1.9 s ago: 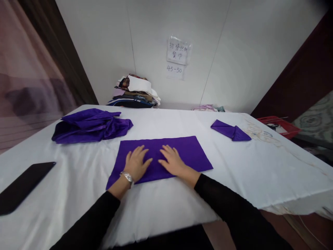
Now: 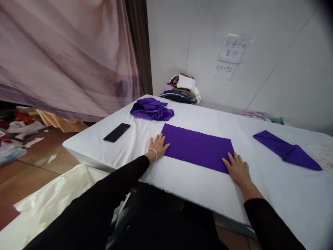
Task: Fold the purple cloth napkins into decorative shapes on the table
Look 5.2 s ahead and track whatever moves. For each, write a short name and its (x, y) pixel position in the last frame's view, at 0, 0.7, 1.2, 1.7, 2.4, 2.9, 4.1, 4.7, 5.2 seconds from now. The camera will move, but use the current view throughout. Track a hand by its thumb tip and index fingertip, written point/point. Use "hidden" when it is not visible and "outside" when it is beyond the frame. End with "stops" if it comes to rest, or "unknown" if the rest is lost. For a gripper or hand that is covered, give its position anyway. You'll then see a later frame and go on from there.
left hand: (170, 144)/(166, 136) (186, 144)/(182, 136) (183, 144)/(181, 136) unknown
right hand: (227, 163)/(223, 158) (227, 162)/(223, 158) (180, 143)/(184, 136) (206, 138)/(210, 134) (216, 141)/(220, 137) (216, 142)/(220, 138) (193, 137)/(198, 132) (215, 151)/(221, 145) (225, 155)/(230, 150)

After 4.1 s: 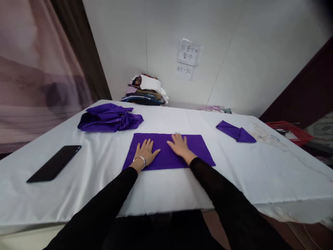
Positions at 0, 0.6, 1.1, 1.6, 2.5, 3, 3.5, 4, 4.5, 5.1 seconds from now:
flat folded purple cloth napkin: (168, 151) (168, 151) (168, 151) (168, 151) (168, 151) (168, 151) (168, 151) (168, 151) (168, 151) (180, 151)
right hand: (168, 142)/(173, 135) (192, 150)/(195, 143) (200, 152)/(203, 145) (201, 152)/(204, 145) (137, 159)/(143, 147) (202, 153)/(204, 146) (207, 156)/(205, 149) (208, 157)/(203, 154) (208, 153)/(209, 147) (212, 151)/(213, 146)

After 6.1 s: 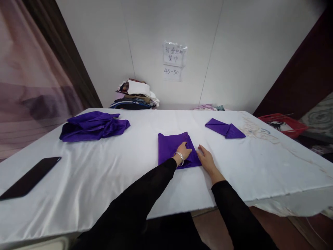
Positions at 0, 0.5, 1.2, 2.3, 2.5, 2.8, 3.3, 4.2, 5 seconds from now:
left hand: (191, 150)/(187, 141) (193, 151)/(189, 144) (166, 148)/(165, 143) (158, 169)/(161, 170) (163, 169)/(164, 168) (180, 170)/(180, 161) (177, 170)/(176, 156) unknown
right hand: (197, 151)/(198, 145) (198, 151)/(198, 144) (204, 146)/(203, 143) (200, 166)/(195, 163) (199, 168)/(195, 163) (196, 175)/(196, 163) (169, 164)/(165, 154) (153, 139)/(156, 132) (147, 138)/(149, 131)

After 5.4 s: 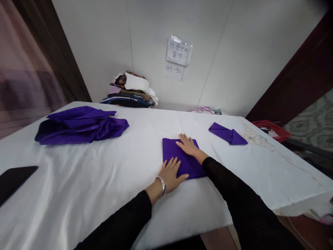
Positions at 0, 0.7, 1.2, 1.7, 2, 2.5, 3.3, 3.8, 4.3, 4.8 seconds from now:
flat folded purple cloth napkin: (183, 158) (183, 158) (183, 158) (167, 154) (145, 163) (142, 169) stops
right hand: (176, 142)/(178, 135) (185, 141)/(188, 136) (201, 162)/(202, 152) (194, 165)/(194, 153) (180, 166)/(179, 152) (127, 185)/(134, 164) (163, 179)/(164, 164) (164, 150)/(165, 150) stops

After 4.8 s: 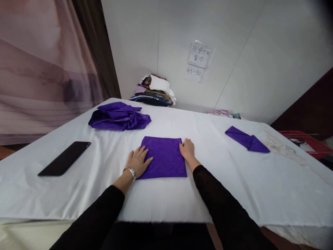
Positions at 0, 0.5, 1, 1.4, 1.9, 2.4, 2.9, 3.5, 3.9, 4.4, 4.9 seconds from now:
left hand: (152, 157)/(148, 150) (152, 157)/(149, 149) (151, 156)/(148, 149) (185, 183)/(183, 164) (188, 189)/(189, 172) (188, 190)/(188, 172) (188, 191)/(188, 172) (142, 176)/(137, 163) (162, 159)/(158, 149) (155, 165)/(152, 154) (155, 165)/(152, 154)
right hand: (181, 144)/(180, 147) (182, 144)/(181, 144) (183, 144)/(185, 140) (167, 159)/(164, 147) (168, 148)/(168, 140) (174, 132)/(176, 129) (168, 157)/(167, 149) (166, 160)/(166, 150) (165, 160)/(166, 150) (155, 161)/(158, 148) (168, 165)/(170, 153)

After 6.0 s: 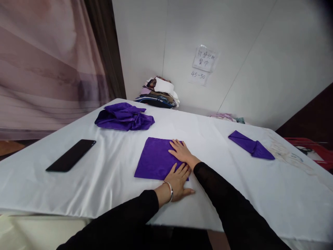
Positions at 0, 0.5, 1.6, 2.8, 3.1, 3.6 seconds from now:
right hand: (169, 151)/(170, 142) (172, 139)/(174, 134) (172, 164)/(172, 154) (163, 170)/(166, 157) (172, 171)/(174, 158) (170, 158)/(170, 148)

